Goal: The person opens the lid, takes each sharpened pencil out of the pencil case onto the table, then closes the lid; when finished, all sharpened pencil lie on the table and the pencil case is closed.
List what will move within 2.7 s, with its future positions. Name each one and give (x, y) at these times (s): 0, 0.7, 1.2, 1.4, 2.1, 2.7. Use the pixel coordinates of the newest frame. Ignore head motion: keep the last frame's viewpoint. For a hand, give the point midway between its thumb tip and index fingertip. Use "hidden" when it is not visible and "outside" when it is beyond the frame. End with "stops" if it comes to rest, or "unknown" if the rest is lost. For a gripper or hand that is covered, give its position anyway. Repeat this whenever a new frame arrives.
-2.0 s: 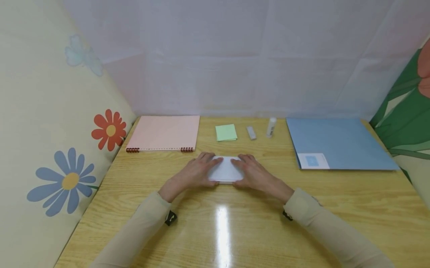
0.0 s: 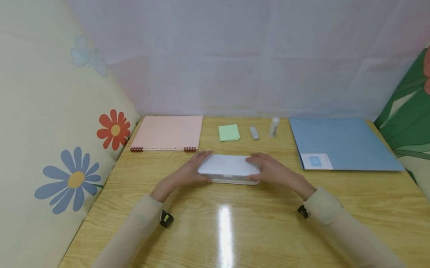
white plastic pencil case: (229, 168) (229, 169) (230, 166) (230, 164) (231, 160) (232, 159)
right hand: (232, 168) (235, 160) (238, 150) (241, 146) (244, 141) (245, 140)

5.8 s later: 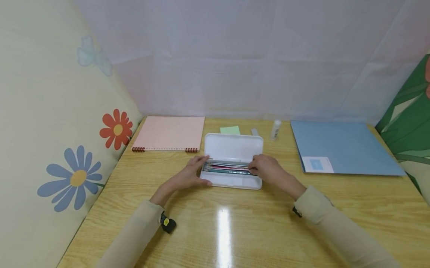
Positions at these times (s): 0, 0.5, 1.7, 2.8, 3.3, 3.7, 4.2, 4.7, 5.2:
red pencil: (232, 167) (235, 167) (287, 170) (299, 177) stops
right hand: (235, 171) (236, 168) (286, 174) (300, 181) (300, 179) (301, 180) (290, 173) (250, 165) (238, 169)

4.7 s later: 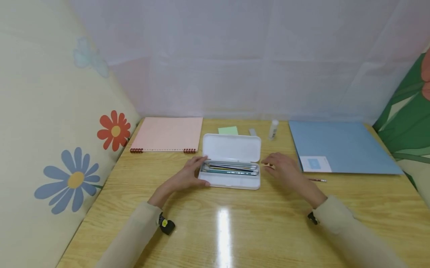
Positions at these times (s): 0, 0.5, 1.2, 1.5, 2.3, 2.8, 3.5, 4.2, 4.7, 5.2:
dark blue pencil: (231, 168) (231, 168) (231, 168) (231, 168) (245, 165) (269, 169) (293, 177) (300, 181) stops
right hand: (248, 165) (236, 169) (236, 169) (236, 170) (249, 166) (272, 174) (294, 182) (302, 185) (302, 183) (298, 182)

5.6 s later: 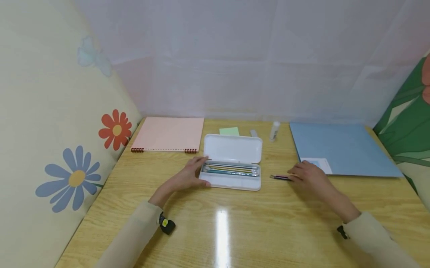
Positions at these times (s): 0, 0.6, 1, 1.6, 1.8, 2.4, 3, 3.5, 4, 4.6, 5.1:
teal pencil: (230, 173) (230, 173) (230, 173) (230, 173) (230, 173) (230, 173) (232, 171) (233, 170) (247, 166) (270, 168) (291, 178)
right hand: (273, 176) (236, 173) (233, 173) (234, 173) (235, 172) (234, 173) (236, 173) (236, 170) (251, 167) (275, 172) (293, 182)

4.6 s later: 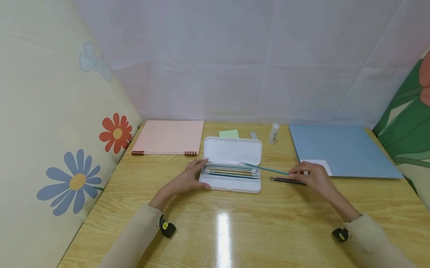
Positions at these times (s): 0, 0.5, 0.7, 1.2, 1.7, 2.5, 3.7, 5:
teal pencil: (269, 170) (291, 179) (297, 184) (301, 187) stops
right hand: (275, 174) (293, 183) (299, 186) (306, 189) (305, 189) (298, 185) (235, 173) (236, 176)

